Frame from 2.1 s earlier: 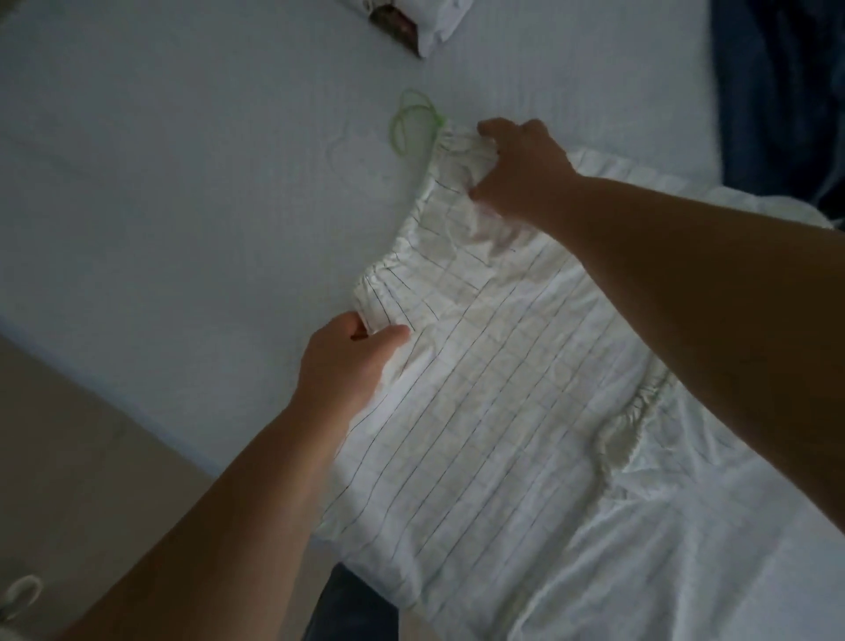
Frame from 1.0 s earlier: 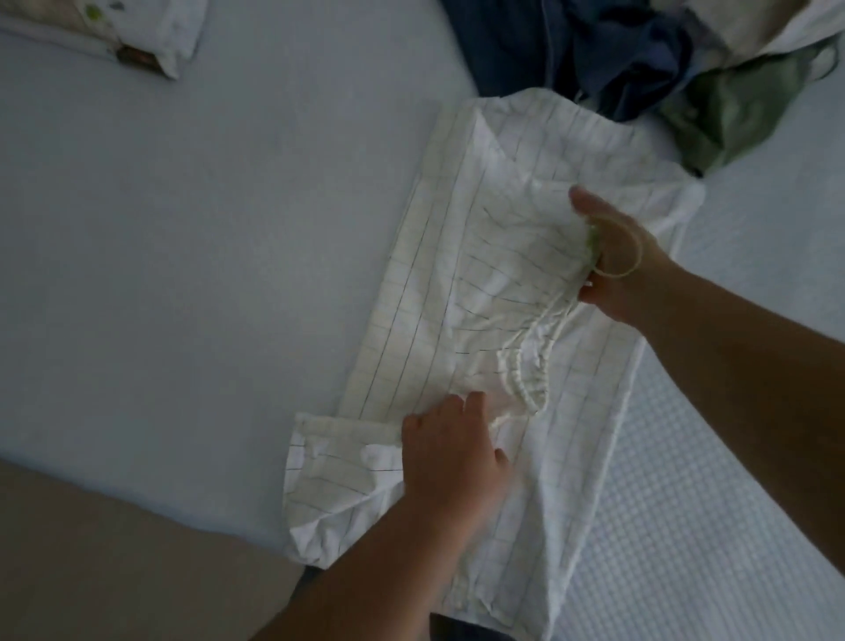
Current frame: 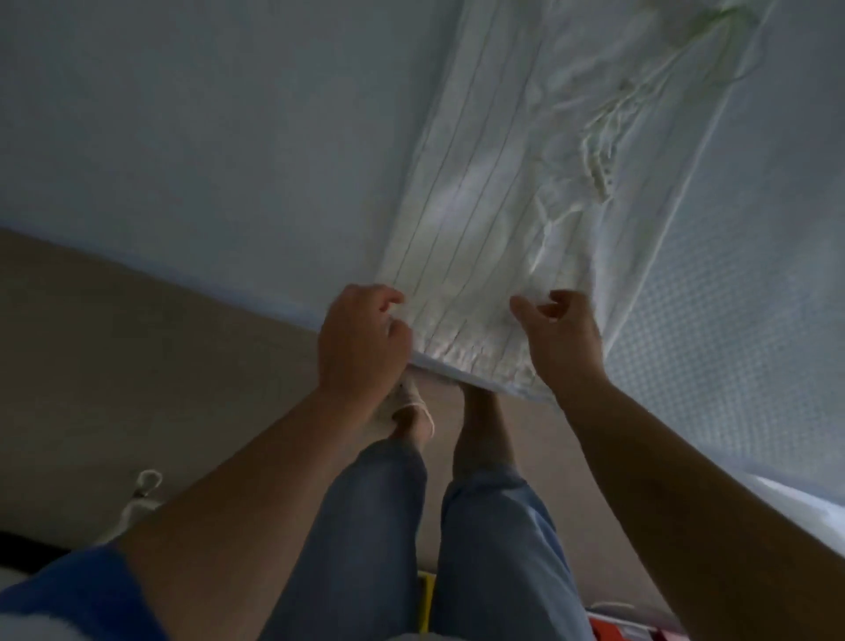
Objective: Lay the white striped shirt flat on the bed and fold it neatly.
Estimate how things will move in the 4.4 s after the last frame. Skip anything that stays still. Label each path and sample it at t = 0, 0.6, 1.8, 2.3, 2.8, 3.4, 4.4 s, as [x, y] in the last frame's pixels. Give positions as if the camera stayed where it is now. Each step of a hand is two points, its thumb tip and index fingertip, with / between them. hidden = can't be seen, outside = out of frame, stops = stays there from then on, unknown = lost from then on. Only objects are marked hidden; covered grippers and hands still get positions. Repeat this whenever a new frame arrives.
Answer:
white striped shirt: [561, 126] [562, 148] [561, 132] [558, 150] [532, 183] [532, 183] [556, 146]
left hand: [390, 319]/[395, 293] [369, 338]/[378, 316] [436, 324]/[440, 281] [477, 251]/[488, 193] [590, 26]/outside outside outside
right hand: [510, 293]/[540, 293] [493, 333]/[496, 324] [559, 162]/[572, 190] [604, 157]/[642, 173] [602, 14]/outside outside outside

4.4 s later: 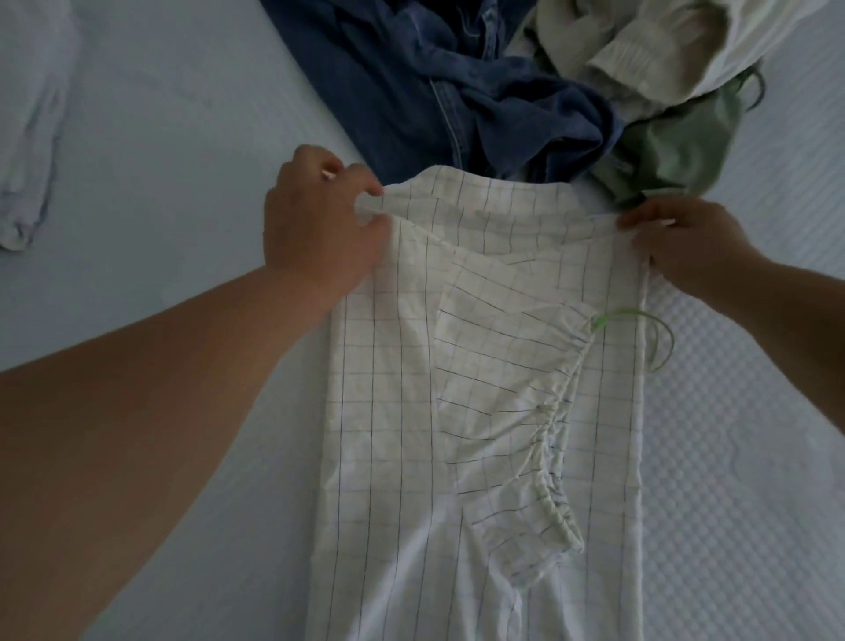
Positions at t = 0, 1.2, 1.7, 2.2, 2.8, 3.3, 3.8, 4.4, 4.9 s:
white striped shirt: [482, 449] [464, 460] [472, 444] [478, 454] [478, 454] [469, 483] [471, 555] [464, 573] [469, 607]
left hand: [382, 210]/[371, 182] [482, 262]/[476, 241] [410, 228]/[378, 219] [443, 373]/[413, 280] [400, 558]/[417, 478] outside outside outside outside
right hand: [632, 224]/[614, 218] [548, 283]/[567, 264] [548, 294]/[571, 265] [517, 381]/[543, 302] outside/[489, 550] outside outside outside outside

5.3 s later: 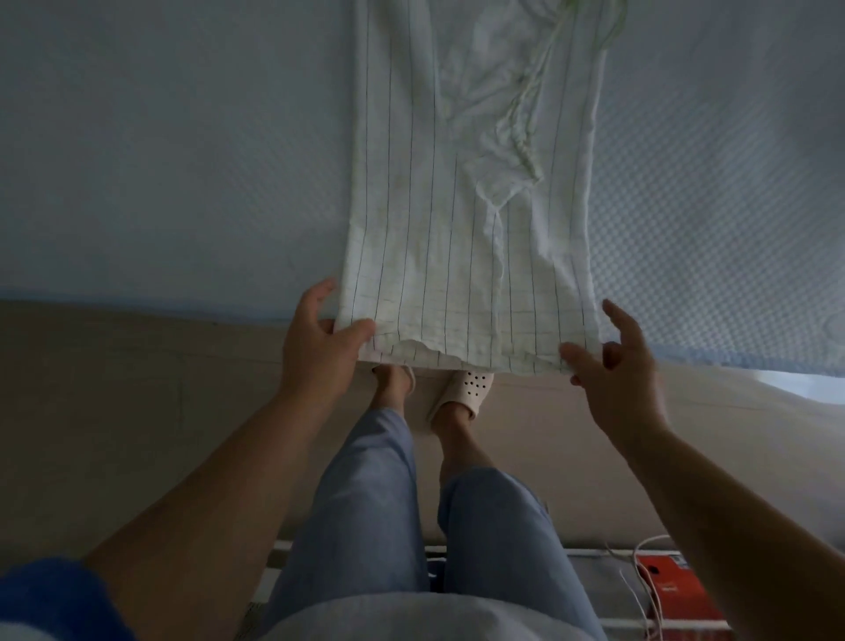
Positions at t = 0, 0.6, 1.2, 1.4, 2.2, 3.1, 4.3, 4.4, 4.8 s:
white striped shirt: [475, 139] [481, 4] outside outside outside outside outside outside outside
left hand: [371, 317]/[343, 278] [381, 21]/outside outside outside outside outside outside outside outside
right hand: [562, 341]/[594, 305] [635, 50]/[640, 37] outside outside [533, 6]/outside outside outside outside outside

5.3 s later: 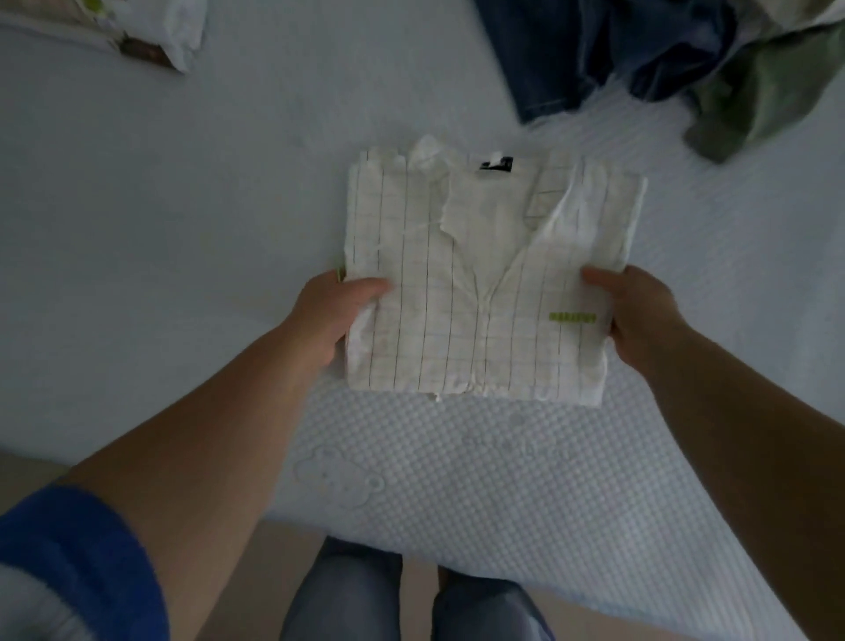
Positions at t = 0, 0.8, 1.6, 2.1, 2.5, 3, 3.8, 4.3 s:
white striped shirt: [486, 284] [505, 243] [506, 242] [504, 236] [508, 233] [512, 244] [329, 390] outside
left hand: [395, 281]/[388, 270] [370, 290]/[363, 311] [422, 240]/[423, 248] [457, 233]/[462, 233] [435, 244]/[431, 197] [419, 246]/[410, 258] [87, 337]/[106, 314] outside
right hand: [575, 273]/[584, 266] [596, 285]/[620, 274] [558, 194]/[586, 165] [534, 144]/[543, 133] [588, 262]/[604, 232] [582, 271]/[593, 257] [477, 353]/[487, 329] outside

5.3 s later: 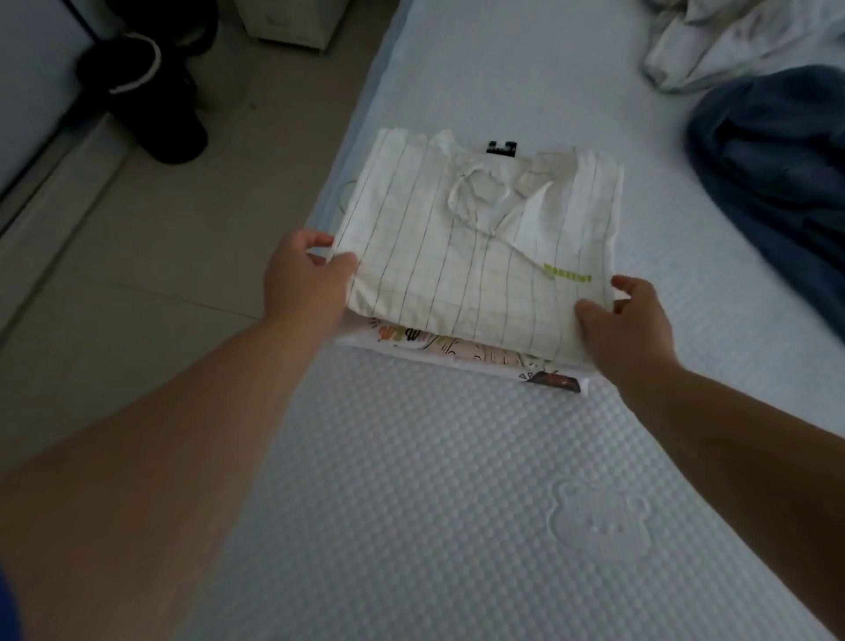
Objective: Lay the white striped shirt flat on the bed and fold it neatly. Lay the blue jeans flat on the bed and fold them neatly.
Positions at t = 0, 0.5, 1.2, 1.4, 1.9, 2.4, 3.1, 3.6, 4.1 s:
blue jeans: [786, 178] [786, 178] [786, 178] [788, 217] [801, 255] [775, 403] [738, 515] outside outside
left hand: [350, 254]/[334, 239] [375, 396]/[368, 394] [791, 463]/[764, 404] [763, 465]/[740, 405] [781, 455]/[744, 405] outside [715, 597]/[664, 580] outside/[795, 456] outside
right hand: [583, 299]/[610, 276] [656, 443]/[675, 426] outside outside outside outside outside outside unknown

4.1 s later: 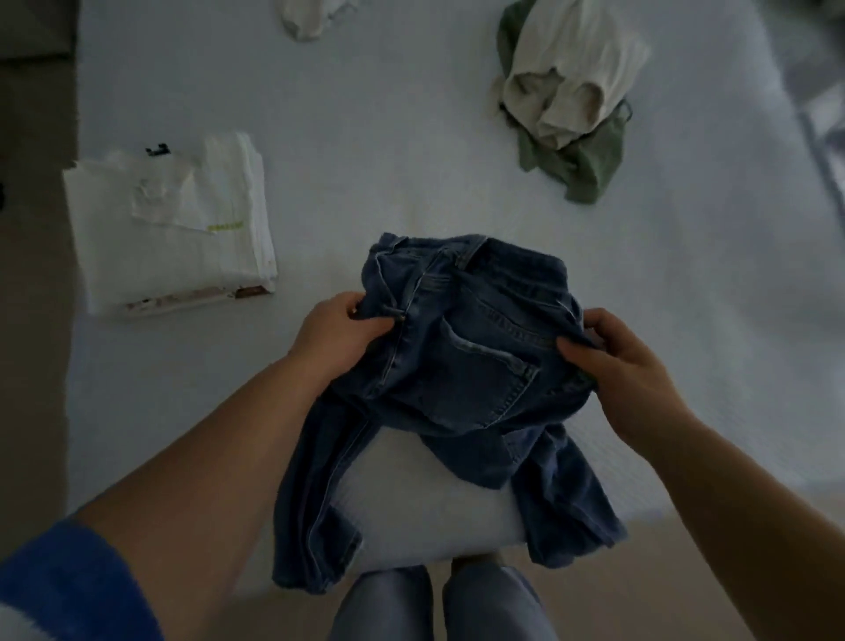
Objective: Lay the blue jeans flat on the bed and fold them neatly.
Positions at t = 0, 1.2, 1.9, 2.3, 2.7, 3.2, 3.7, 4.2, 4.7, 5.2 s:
blue jeans: [456, 390] outside [764, 564] [708, 516] outside outside outside hidden outside [645, 369]

